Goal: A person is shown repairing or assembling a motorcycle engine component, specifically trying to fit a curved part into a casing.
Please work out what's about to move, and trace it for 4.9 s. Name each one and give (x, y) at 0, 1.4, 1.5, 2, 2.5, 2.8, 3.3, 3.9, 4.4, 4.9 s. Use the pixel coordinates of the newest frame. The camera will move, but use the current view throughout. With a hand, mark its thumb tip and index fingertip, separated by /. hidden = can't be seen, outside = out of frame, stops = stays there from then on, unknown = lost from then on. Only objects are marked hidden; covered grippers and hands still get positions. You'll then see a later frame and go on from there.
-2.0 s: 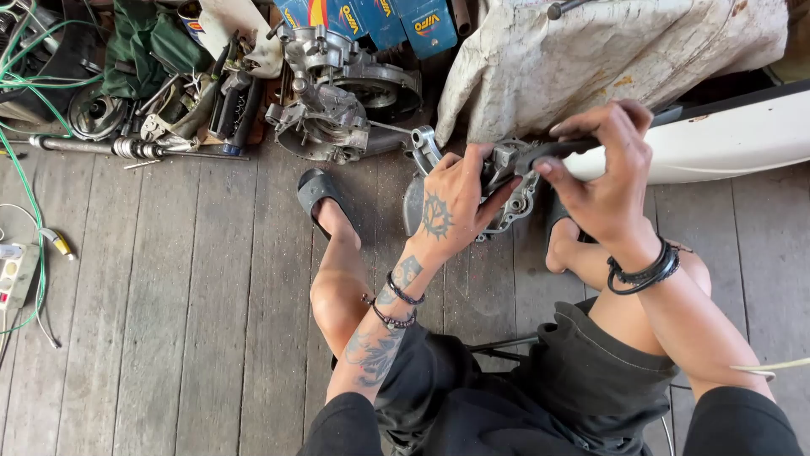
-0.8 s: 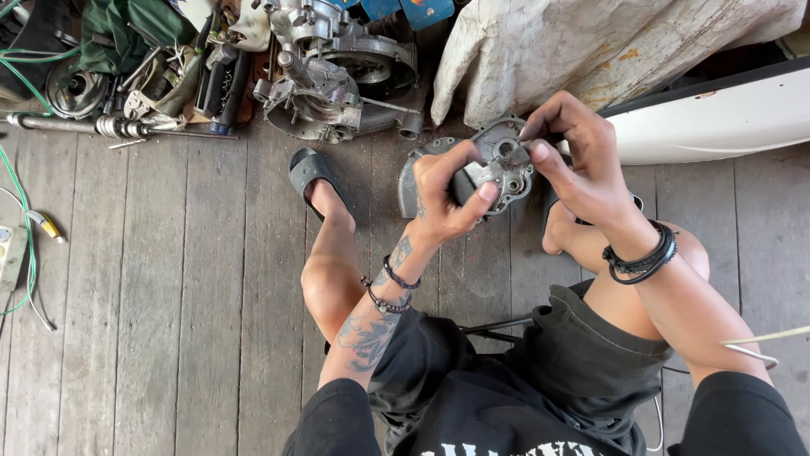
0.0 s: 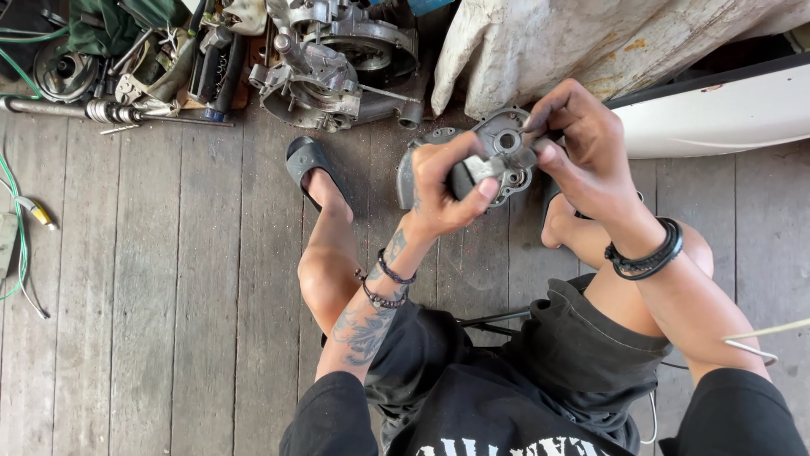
right hand: (531, 154)/(534, 125) (522, 152)/(532, 118) (527, 160)/(532, 122) (532, 155)/(532, 115) (530, 156)/(532, 112) (522, 144)/(536, 105) stops

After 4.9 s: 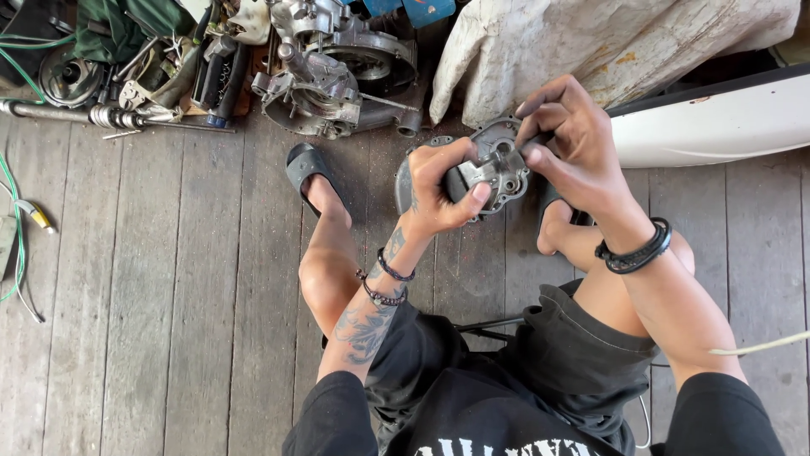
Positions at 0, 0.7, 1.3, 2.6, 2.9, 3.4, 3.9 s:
curved metal brake shoe: (467, 177) (466, 182) (460, 180) (476, 135) (476, 135) (480, 140) (484, 143)
black-handled wire brush: (534, 143) (535, 148) (530, 151) (569, 111) (567, 112) (574, 112) (576, 115)
left hand: (486, 185)/(475, 172) (491, 194)/(478, 178) (482, 187)/(470, 176) (499, 151)/(477, 120) (499, 152)/(477, 120) (502, 156)/(485, 125) (505, 161)/(490, 135)
right hand: (518, 158)/(528, 113) (519, 161)/(517, 114) (512, 168)/(514, 117) (524, 129)/(551, 105) (520, 136)/(548, 100) (527, 139)/(558, 102) (527, 142)/(552, 118)

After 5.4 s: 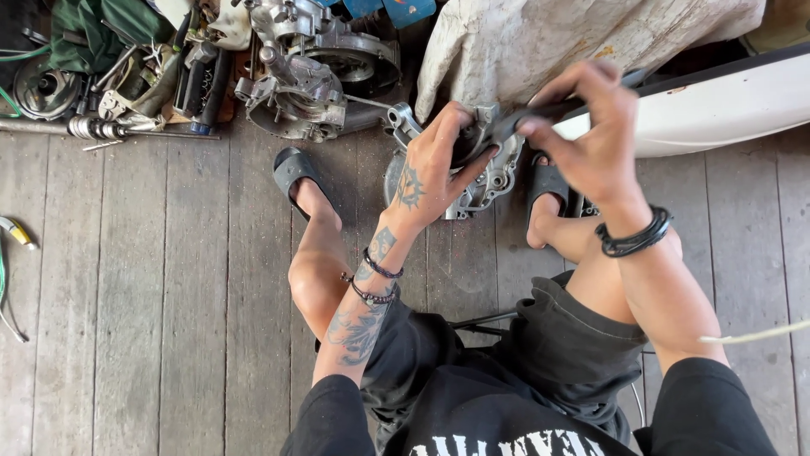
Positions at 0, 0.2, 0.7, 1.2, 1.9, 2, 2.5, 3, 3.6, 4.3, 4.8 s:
curved metal brake shoe: (471, 137) (475, 138) (474, 133) (459, 124) (460, 127) (460, 129) (440, 124) (466, 127) (442, 81) (468, 110) (466, 124)
black-handled wire brush: (559, 108) (573, 96) (586, 84) (542, 117) (501, 144) (500, 147) (567, 100) (554, 134) (557, 106) (541, 118) (531, 122)
left hand: (492, 152)/(475, 123) (492, 155)/(479, 127) (479, 140)/(478, 119) (459, 121)/(467, 137) (441, 104)/(458, 113) (441, 106)/(459, 114) (408, 106)/(426, 97) (402, 103)/(441, 61) (394, 108)/(443, 62) (461, 151)/(481, 77) (435, 153)/(494, 93)
right hand: (507, 130)/(540, 110) (525, 110)/(555, 95) (557, 85)/(570, 74) (518, 109)/(530, 106) (487, 147)/(486, 132) (486, 152)/(484, 139) (560, 98)/(565, 90) (509, 147)/(536, 134) (568, 102)/(573, 65) (514, 118)/(528, 113) (508, 124)/(514, 121)

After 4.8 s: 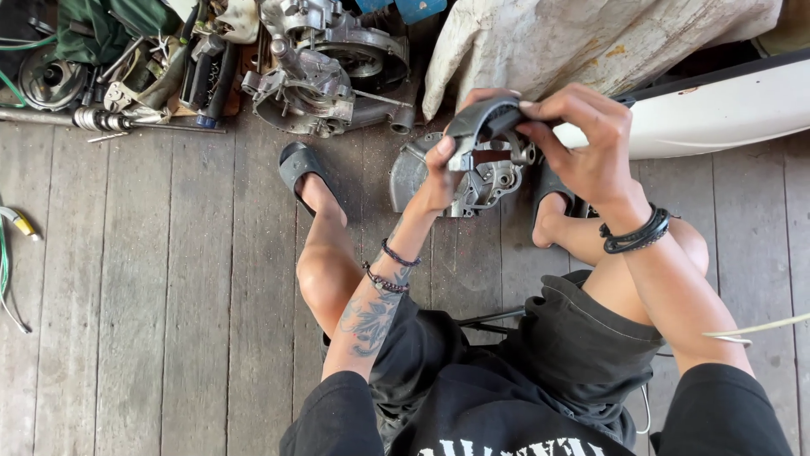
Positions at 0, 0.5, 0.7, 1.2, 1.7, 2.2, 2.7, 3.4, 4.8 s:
curved metal brake shoe: (476, 120) (474, 116) (468, 112) (453, 90) (460, 88) (470, 90) (524, 94) (523, 110) (450, 94)
black-handled wire brush: (542, 119) (546, 128) (559, 118) (579, 103) (560, 119) (547, 124) (594, 90) (616, 85) (531, 136)
left hand: (444, 150)/(505, 89) (440, 133)/(502, 84) (438, 142)/(488, 82) (386, 126)/(456, 53) (427, 124)/(468, 62) (476, 112)/(464, 77) (524, 158)/(507, 92) (496, 160)/(505, 122) (417, 102)/(404, 72)
right hand: (519, 121)/(525, 117) (504, 131)/(513, 137) (521, 113)/(527, 117) (547, 89)/(555, 85) (527, 114)/(539, 105) (509, 147)/(532, 109) (558, 95)/(582, 91) (575, 105)/(591, 99) (501, 160)/(508, 150)

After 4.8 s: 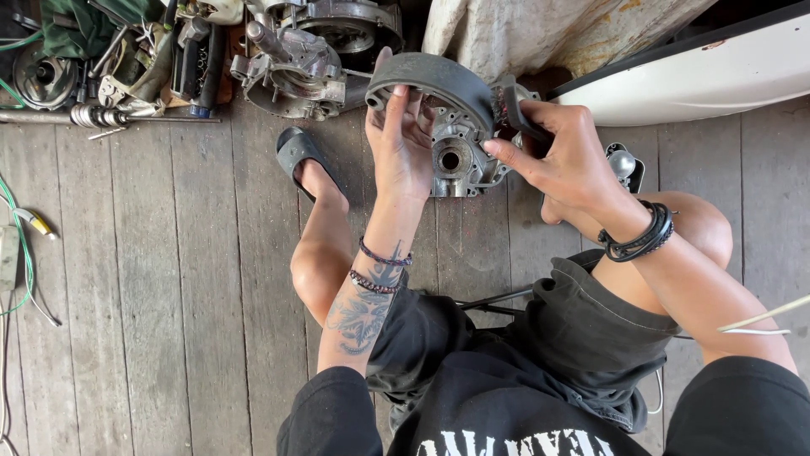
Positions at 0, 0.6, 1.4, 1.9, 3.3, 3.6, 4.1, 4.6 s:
curved metal brake shoe: (437, 79) (443, 87) (480, 60) (519, 34) (524, 53) (543, 85) (499, 112) (489, 95)
black-handled wire brush: (526, 122) (529, 121) (582, 96) (637, 71) (645, 73) (654, 67) (589, 90) (574, 108)
left hand: (401, 91)/(387, 55) (444, 110)/(410, 76) (426, 99)/(419, 68) (440, 104)/(470, 82) (466, 130)/(463, 109) (524, 192)/(520, 154) (508, 143)/(501, 110) (482, 115)/(476, 105)
right hand: (495, 150)/(502, 137) (490, 157)/(503, 139) (539, 117)/(555, 115) (590, 84)/(601, 98) (597, 91)/(607, 86) (615, 67)/(618, 90) (551, 109)/(557, 112) (518, 103)/(552, 96)

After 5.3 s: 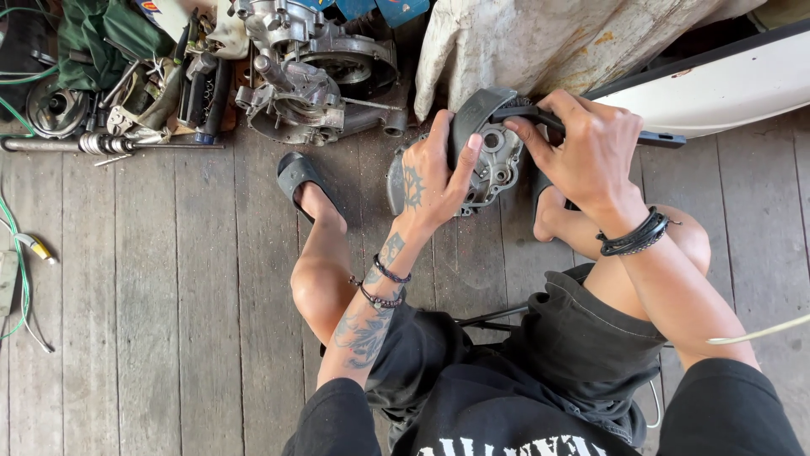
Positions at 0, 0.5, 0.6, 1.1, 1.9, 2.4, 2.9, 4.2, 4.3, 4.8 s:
curved metal brake shoe: (473, 117) (472, 127) (479, 141) (471, 151) (467, 150) (430, 144) (386, 111) (424, 127) stops
black-handled wire brush: (563, 124) (591, 91) (577, 101) (520, 126) (504, 135) (501, 201) (516, 152) (507, 147) (519, 144) (514, 150)
left hand: (474, 134)/(464, 127) (450, 113)/(483, 137) (463, 118)/(498, 137) (453, 119)/(478, 154) (452, 117)/(468, 151) (405, 113)/(450, 118) (366, 103)/(401, 102) (448, 121)/(445, 115) stops
right hand: (511, 121)/(544, 116) (561, 84)/(568, 80) (545, 96)/(556, 94) (512, 120)/(513, 134) (483, 140)/(497, 146) (463, 189)/(480, 219) (491, 150)/(493, 146) (479, 153)/(496, 141) (493, 144)/(505, 138) (481, 151)/(501, 144)

